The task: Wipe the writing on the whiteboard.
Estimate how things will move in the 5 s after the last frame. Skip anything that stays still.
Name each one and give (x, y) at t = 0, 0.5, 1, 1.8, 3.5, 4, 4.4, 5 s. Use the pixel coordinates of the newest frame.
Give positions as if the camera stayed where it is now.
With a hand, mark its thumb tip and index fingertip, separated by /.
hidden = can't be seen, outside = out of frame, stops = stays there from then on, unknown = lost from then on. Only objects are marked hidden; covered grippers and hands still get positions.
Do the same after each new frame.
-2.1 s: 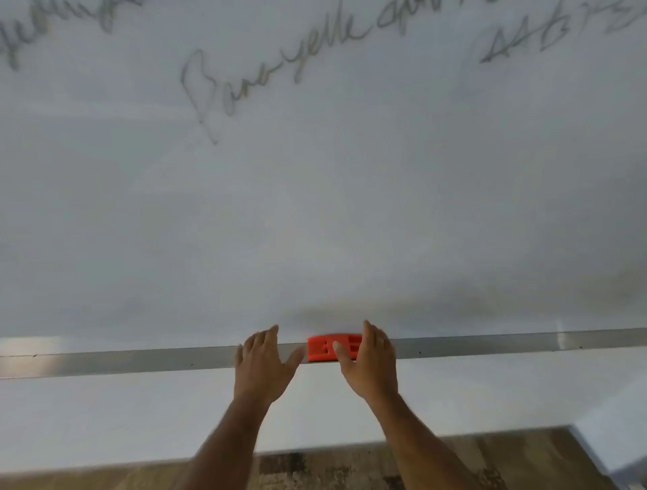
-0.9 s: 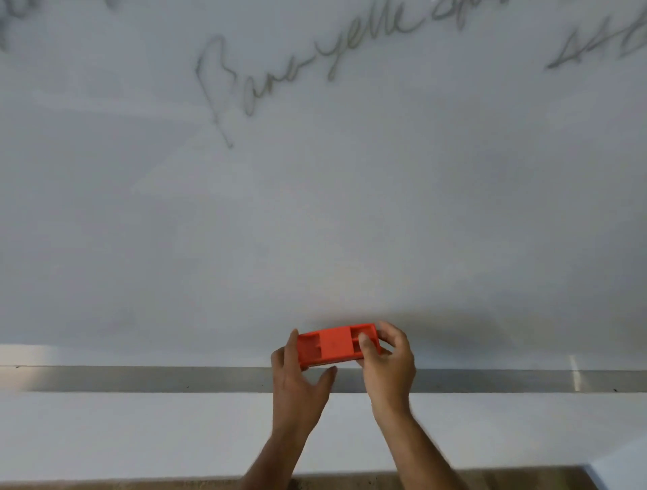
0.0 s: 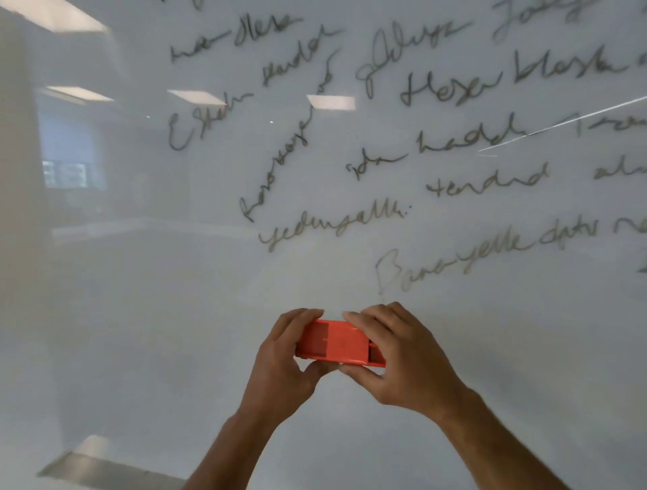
red whiteboard eraser: (344, 343) (296, 244) (217, 165) (488, 19) (413, 69) (262, 93) (182, 138) outside
left hand: (336, 364)/(319, 312) (250, 248)/(219, 213) (139, 155)/(126, 134) (148, 119)/(124, 76) (153, 124)/(131, 84) (146, 119)/(121, 76) (137, 115)/(121, 77) (134, 114)/(121, 76)
right hand: (341, 363)/(348, 311) (298, 259)/(315, 219) (217, 181)/(207, 143) (467, 34)/outside (398, 85)/(428, 43) (271, 101)/(263, 60) (202, 153)/(174, 123) outside

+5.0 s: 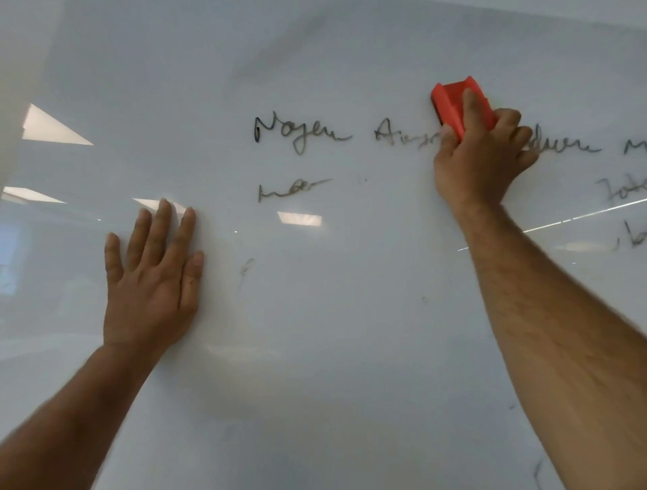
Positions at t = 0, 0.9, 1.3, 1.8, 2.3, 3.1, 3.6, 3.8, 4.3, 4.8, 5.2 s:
red whiteboard eraser: (467, 116) (232, 149) (336, 104) (422, 128) (255, 335) (474, 414) outside outside outside (600, 477) (607, 318)
left hand: (189, 257)/(181, 211) (190, 256)/(170, 212) (190, 257)/(170, 212) (190, 256)/(169, 213) (184, 258)/(174, 220) (434, 270)/(402, 220) (469, 279)/(438, 227) (468, 278)/(441, 225) (462, 277)/(440, 225) (501, 273)/(482, 225) (509, 274)/(485, 226)
right hand: (439, 132)/(462, 95) (235, 173)/(223, 129) (333, 127)/(336, 81) (402, 154)/(415, 112) (278, 354)/(239, 319) (486, 439)/(460, 402) outside outside outside outside/(589, 484) (625, 323)/(626, 286)

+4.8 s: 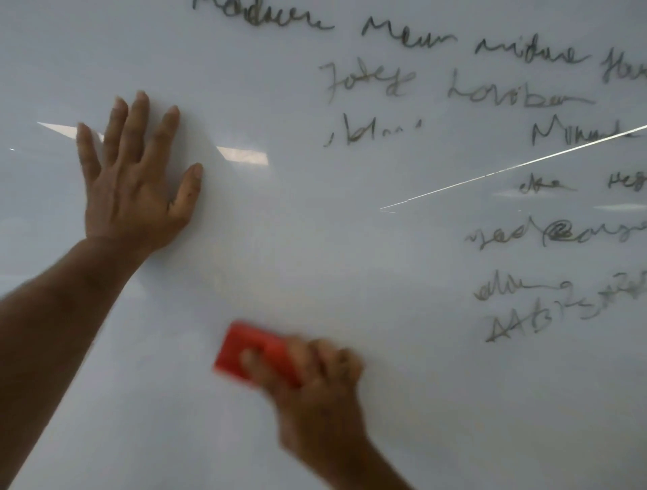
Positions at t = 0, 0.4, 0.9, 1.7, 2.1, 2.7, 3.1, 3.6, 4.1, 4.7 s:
red whiteboard eraser: (265, 360) (291, 214) (476, 33) (375, 74) outside (173, 43) (362, 64) outside (524, 190) (545, 193)
left hand: (192, 166)/(166, 107) (199, 167)/(178, 111) (202, 167)/(178, 110) (202, 167)/(182, 117) (201, 166)/(181, 115) (201, 167)/(179, 119) (300, 193)/(275, 142) (435, 194)/(415, 141) stops
right hand: (262, 398)/(237, 365) (318, 221)/(307, 179) (458, 55)/(490, 11) (367, 99)/(377, 53) (308, 12)/outside (181, 77)/(160, 20) (360, 96)/(362, 47) (635, 139)/outside (512, 214)/(532, 174) (535, 214)/(553, 178)

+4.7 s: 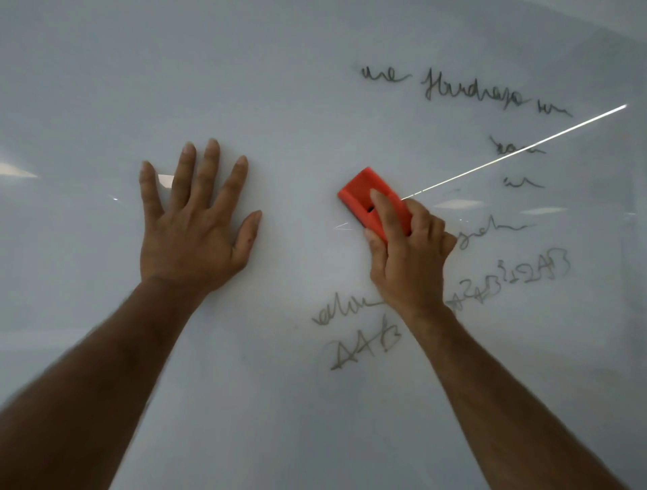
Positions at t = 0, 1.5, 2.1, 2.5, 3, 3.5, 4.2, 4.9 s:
red whiteboard eraser: (376, 207) (301, 399) (528, 241) (406, 260) (546, 138) (363, 94) (554, 100) (520, 74)
left hand: (251, 212)/(232, 156) (236, 204)/(231, 160) (260, 210)/(254, 163) (329, 197)/(316, 149) (338, 191)/(320, 141) (342, 187)/(323, 136) (353, 178)/(333, 134) (390, 177)/(369, 125)
right hand: (371, 228)/(380, 192) (322, 409)/(293, 382) (512, 252)/(539, 228) (407, 275)/(403, 243) (533, 154)/(560, 125) (358, 121)/(360, 75) (540, 116)/(567, 85) (499, 88)/(522, 53)

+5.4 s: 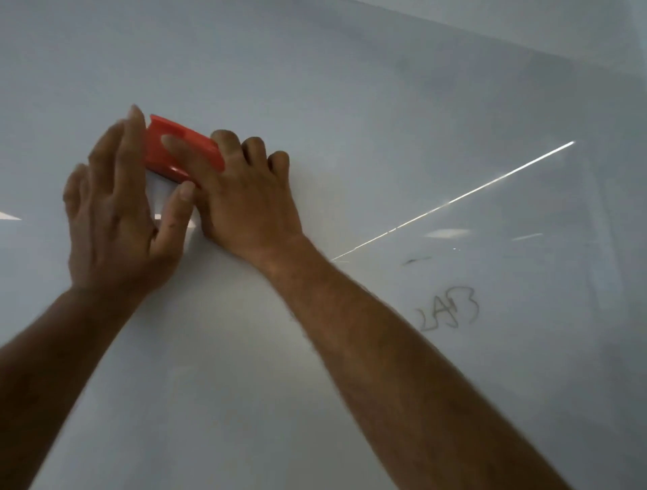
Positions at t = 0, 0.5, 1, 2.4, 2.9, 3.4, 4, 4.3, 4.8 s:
red whiteboard eraser: (188, 155) (489, 249) (331, 356) (407, 238) (354, 298) (349, 167) (39, 235) outside outside
left hand: (179, 182)/(122, 117) (214, 220)/(184, 166) (228, 228)/(193, 168) (217, 230)/(194, 181) (126, 239)/(117, 184) (58, 243)/(46, 177) outside outside outside
right hand: (191, 192)/(175, 139) (476, 267)/(495, 237) (329, 390)/(328, 342) (389, 261)/(415, 222) (354, 313)/(367, 273) (335, 185)/(361, 148) (41, 271)/(35, 214) outside outside

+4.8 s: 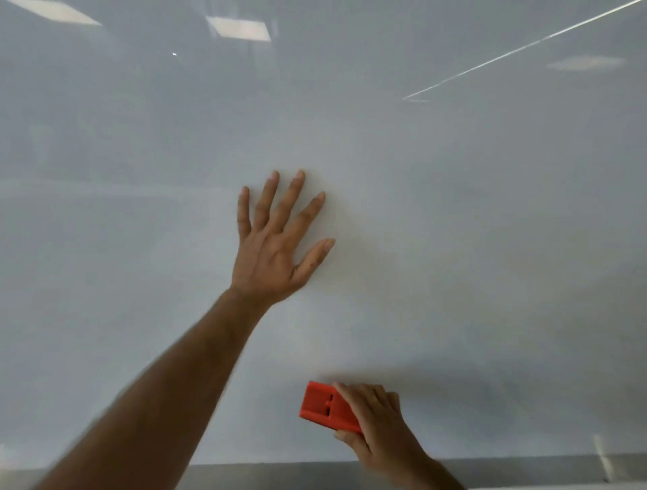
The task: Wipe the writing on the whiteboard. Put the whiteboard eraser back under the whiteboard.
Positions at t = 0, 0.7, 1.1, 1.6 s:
red whiteboard eraser: (340, 409) (338, 453) (338, 468) (337, 473)
left hand: (326, 238)/(315, 197) outside/(326, 459) outside/(321, 482) outside/(319, 472)
right hand: (336, 437)/(335, 387) (348, 481)/(342, 436) outside/(337, 451) outside/(340, 468)

